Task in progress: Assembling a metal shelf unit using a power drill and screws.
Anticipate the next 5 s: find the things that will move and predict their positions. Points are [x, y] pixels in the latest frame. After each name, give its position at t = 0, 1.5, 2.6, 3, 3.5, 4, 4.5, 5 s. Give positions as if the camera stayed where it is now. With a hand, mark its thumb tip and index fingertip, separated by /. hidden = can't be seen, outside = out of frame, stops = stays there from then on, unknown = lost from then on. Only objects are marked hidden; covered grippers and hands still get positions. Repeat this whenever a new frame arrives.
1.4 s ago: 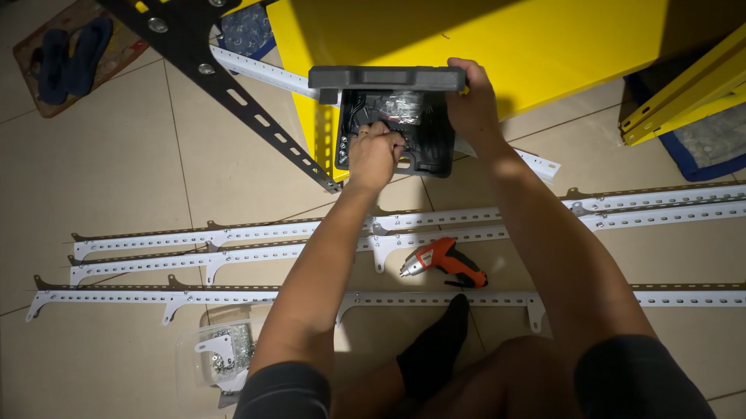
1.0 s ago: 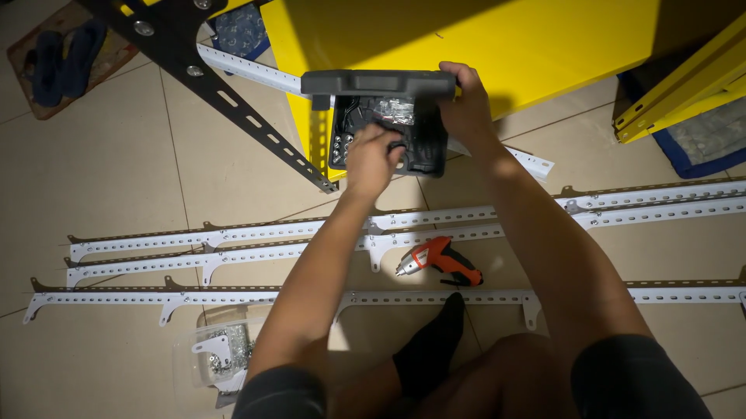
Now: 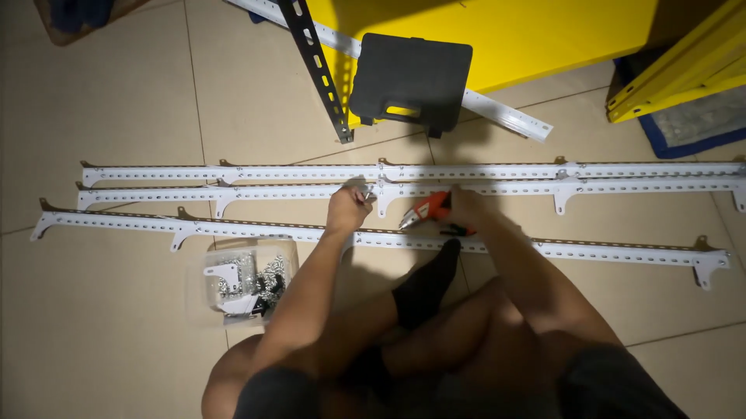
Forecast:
orange and black cordless drill: [434, 209] [417, 275] [404, 290] [382, 306] [369, 326] stops
large clear plastic hardware tub: [247, 283] [247, 283] [247, 283] [247, 283] [269, 312] [270, 300] [271, 302] [266, 315]
small clear tray of screws: [230, 277] [230, 277] [230, 277] [249, 293] [246, 304] [247, 289] [246, 294] [195, 301]
small metal driver bit: [366, 194] [365, 278] [379, 305] hidden hidden hidden hidden hidden
left hand: [366, 204]/[360, 204] [357, 286]/[359, 276] [354, 263]/[347, 257] [268, 308]/[261, 307] [282, 338]/[265, 330] [253, 316]/[256, 315] [244, 323]/[248, 319] [200, 325]/[197, 321]
right hand: [438, 223]/[453, 200] [433, 282]/[432, 262] [412, 288]/[428, 279] [394, 298]/[399, 285] [327, 333]/[312, 327] [324, 334]/[313, 317] [323, 338]/[324, 318] [300, 342]/[314, 321]

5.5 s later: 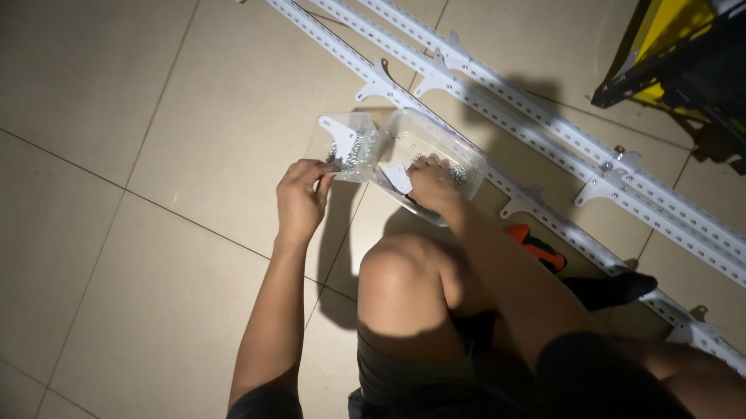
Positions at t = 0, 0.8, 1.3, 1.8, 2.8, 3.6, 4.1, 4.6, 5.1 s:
white slotted rail with brackets: [526, 199] [526, 199] [526, 199] [526, 199] [526, 199] [541, 176] [543, 178] [552, 176] [537, 180]
small clear tray of screws: [347, 145] [358, 146] [400, 140] [409, 143] [431, 141] stops
white corner bracket: [397, 177] [417, 152] [425, 174] [432, 172] hidden [445, 165] stops
left hand: [332, 176]/[332, 170] [343, 177]/[344, 170] [379, 170]/[383, 164] [382, 168]/[389, 163] [459, 161]/[451, 148] [528, 170]/[526, 170] [534, 177]/[535, 179] [538, 183]/[538, 185] [492, 136]/[501, 153]
right hand: [414, 193]/[412, 179] [419, 163]/[427, 155] [430, 180]/[434, 167] [451, 188]/[456, 172] [561, 206]/[568, 190] [565, 187]/[569, 190] [570, 199]/[578, 200] [581, 202]/[591, 190] [574, 205]/[578, 195]

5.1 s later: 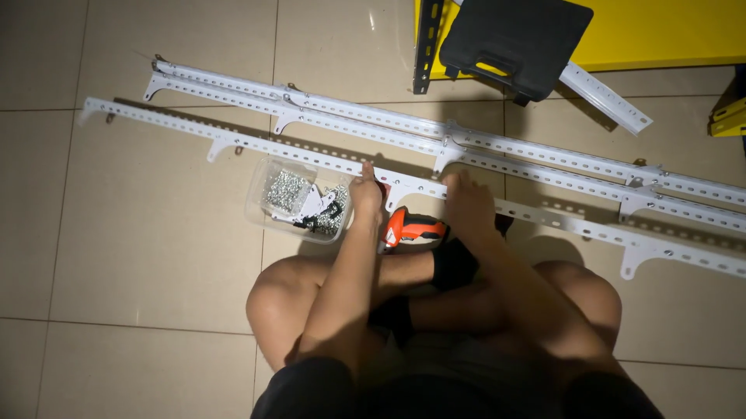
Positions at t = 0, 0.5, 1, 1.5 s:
left hand: [365, 161]/[381, 172] [357, 163]/[373, 174] [407, 183]/[410, 183] [409, 182]/[409, 180]
right hand: [449, 194]/[448, 185] [448, 192]/[449, 180] [461, 189]/[451, 170] [458, 182]/[452, 165]

